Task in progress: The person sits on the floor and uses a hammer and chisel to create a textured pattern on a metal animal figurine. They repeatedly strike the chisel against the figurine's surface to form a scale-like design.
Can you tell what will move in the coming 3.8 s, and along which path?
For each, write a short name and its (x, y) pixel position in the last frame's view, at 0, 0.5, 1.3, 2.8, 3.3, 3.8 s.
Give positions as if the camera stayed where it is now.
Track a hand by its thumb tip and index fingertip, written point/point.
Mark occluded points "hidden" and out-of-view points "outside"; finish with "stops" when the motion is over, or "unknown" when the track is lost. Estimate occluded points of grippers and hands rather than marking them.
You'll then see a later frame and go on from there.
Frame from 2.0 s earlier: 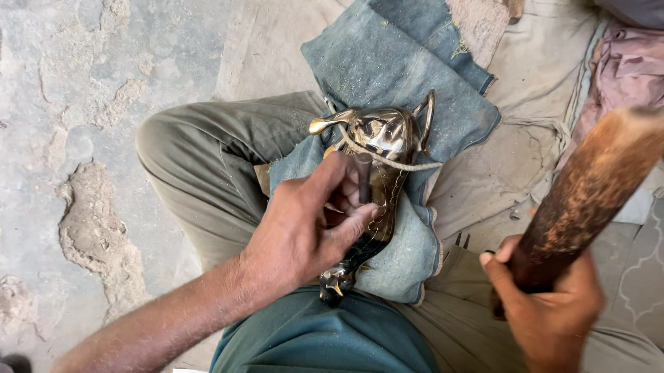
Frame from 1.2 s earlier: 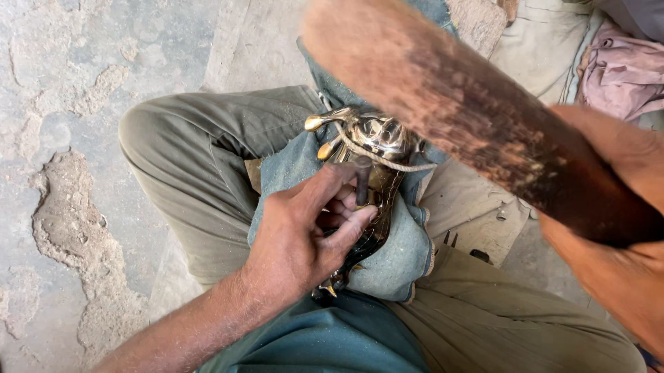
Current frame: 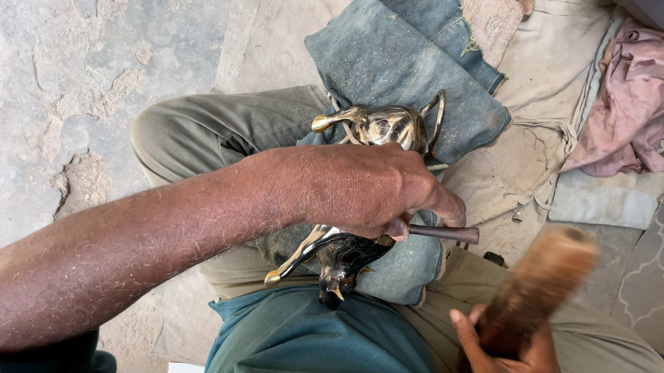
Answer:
wooden mallet stick: (524, 300) (566, 279) (566, 159) (564, 282) (508, 267) (519, 299)
small metal chisel: (440, 232) (440, 228) (407, 182) (452, 226) (458, 239) (453, 263)
left hand: (403, 248)/(467, 226) (405, 232)/(457, 217) (385, 212)/(410, 173) (414, 214)/(456, 203) (424, 230)/(445, 227) (435, 246)/(432, 251)
right hand: (462, 317)/(492, 304) (489, 311)/(516, 283) (531, 248)/(537, 189) (471, 290)/(516, 258) (449, 278)/(468, 264) (445, 274)/(461, 275)

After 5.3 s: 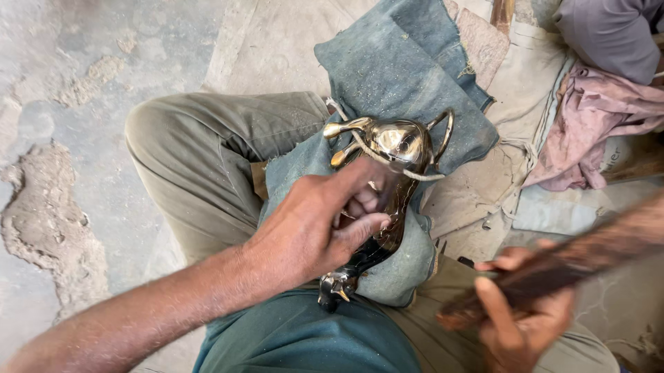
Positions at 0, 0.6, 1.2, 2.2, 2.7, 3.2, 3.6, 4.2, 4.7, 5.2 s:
wooden mallet stick: (560, 266) (508, 116) (628, 152) (561, 311) (611, 296) (592, 206) (539, 210) (605, 156) (592, 178) (555, 190)
small metal chisel: (387, 193) (359, 183) (386, 183) (442, 237) (439, 228) (418, 196) (407, 188) (393, 189) (377, 197) (378, 213)
left hand: (389, 223)/(390, 189) (373, 216)/(355, 190) (385, 222)/(378, 189) (406, 249)/(467, 234) (410, 248)/(459, 216) (393, 224)/(423, 180) (388, 223)/(406, 174) (382, 224)/(384, 186) (380, 230)/(374, 198) (383, 239)/(378, 208)
right hand: (482, 282)/(536, 251) (533, 164)/(507, 103) (544, 194)/(538, 150) (489, 327)/(518, 309) (519, 314)/(546, 308) (545, 275)/(563, 233) (544, 255)/(561, 214) (578, 260)/(600, 236) (580, 249)/(604, 240) (582, 263)/(602, 237)

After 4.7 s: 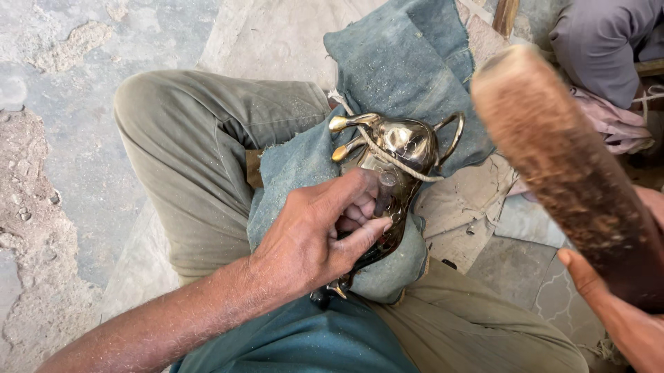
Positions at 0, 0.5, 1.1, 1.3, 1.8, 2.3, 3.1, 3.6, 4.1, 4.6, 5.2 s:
wooden mallet stick: (576, 192) (542, 201) (562, 259) (522, 275) (600, 332) (588, 293) (543, 187) (526, 145) (509, 142) (533, 216) (544, 326)
small metal chisel: (384, 195) (383, 210) (425, 196) (435, 219) (440, 234) (433, 207) (393, 179) (377, 168) (387, 172) (413, 184) (447, 246)
left hand: (384, 228)/(381, 195) (385, 237)/(384, 205) (392, 218)/(429, 186) (402, 229)/(453, 209) (396, 245)/(459, 232) (395, 229)/(441, 198) (378, 213)/(387, 178) (380, 207)/(372, 179) (386, 214)/(382, 179) (394, 218)/(418, 175) (398, 251)/(467, 242)
right hand: (560, 259)/(581, 251) (563, 272)/(582, 248) (488, 296)/(521, 245) (462, 307)/(489, 280) (508, 325)/(524, 316) (524, 292)/(547, 284) (553, 239)/(553, 208) (558, 208)/(556, 183) (537, 191)/(521, 151) (556, 253)/(565, 212) (482, 333)/(504, 322)

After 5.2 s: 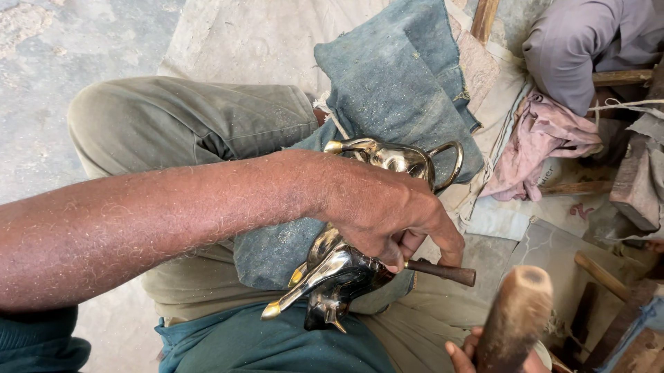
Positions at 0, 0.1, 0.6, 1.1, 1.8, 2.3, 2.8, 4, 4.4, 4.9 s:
wooden mallet stick: (511, 326) (586, 350) (491, 330) outside (464, 369) outside outside (508, 157) (474, 102) (488, 137)
small metal chisel: (439, 271) (440, 271) (436, 267) hidden hidden (301, 318) (263, 262) (362, 188) (359, 189) (378, 188)
left hand: (392, 276)/(457, 268) (391, 277)/(453, 274) (392, 265)/(437, 268) (372, 287)/(384, 285) (312, 321)/(326, 306) (331, 319)/(318, 301) (279, 280)/(288, 262) (369, 218)/(360, 202) (369, 220)/(364, 197) (378, 225)/(381, 193)
right hand: (458, 334)/(477, 323) (468, 335)/(486, 325) (460, 323)/(476, 317) (406, 338)/(417, 324) (407, 327)/(419, 311) (404, 327)/(418, 314) (403, 323)/(418, 311) (480, 215)/(497, 176) (495, 157)/(488, 113) (505, 194)/(496, 155)

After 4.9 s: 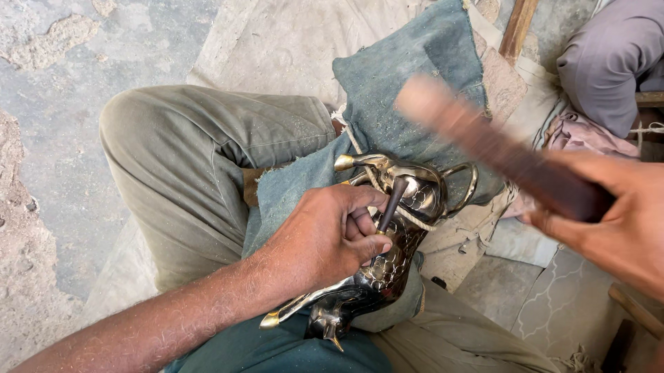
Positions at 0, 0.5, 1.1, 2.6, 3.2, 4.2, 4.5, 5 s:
wooden mallet stick: (514, 161) (536, 210) (616, 308) (599, 353) (522, 315) (628, 268) (633, 270) (545, 129)
small metal chisel: (390, 207) (410, 218) (446, 223) (446, 282) (439, 258) (401, 208) (380, 203) (377, 204)
left hand: (387, 246)/(394, 213) (394, 255)/(402, 230) (409, 257)/(444, 221) (401, 281)/(462, 281) (403, 269)/(449, 250) (385, 240)/(396, 212) (385, 236)/(372, 218) (384, 238)/(379, 206)
right hand: (530, 223)/(522, 180) (538, 273)/(549, 231) (548, 323)/(573, 290) (493, 350)/(508, 355) (514, 337)/(525, 340) (595, 237)/(602, 239) (591, 253)/(602, 239) (549, 208)/(531, 147)

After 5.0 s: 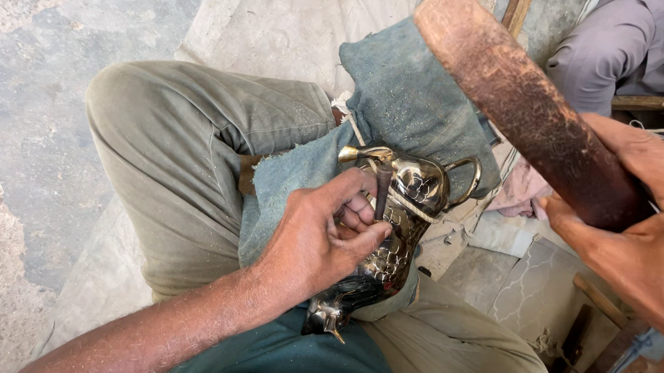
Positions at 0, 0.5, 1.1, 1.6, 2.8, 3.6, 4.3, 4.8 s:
wooden mallet stick: (545, 130) (580, 197) (531, 286) (575, 330) (502, 350) (585, 253) (617, 255) (521, 202)
small metal chisel: (381, 197) (416, 205) (438, 235) (446, 265) (440, 285) (433, 219) (400, 196) (410, 210)
left hand: (386, 231)/(383, 199) (398, 237)/(419, 197) (402, 257)/(435, 234) (402, 265)/(453, 256) (410, 266)/(457, 281) (406, 242)/(444, 212) (399, 231)/(396, 197) (402, 237)/(410, 198)
right hand: (543, 206)/(530, 146) (549, 278)/(556, 234) (497, 332)/(522, 294) (510, 331)/(519, 311) (487, 342)/(508, 339) (530, 311)/(541, 285) (557, 265)/(591, 229) (566, 242)/(563, 205)

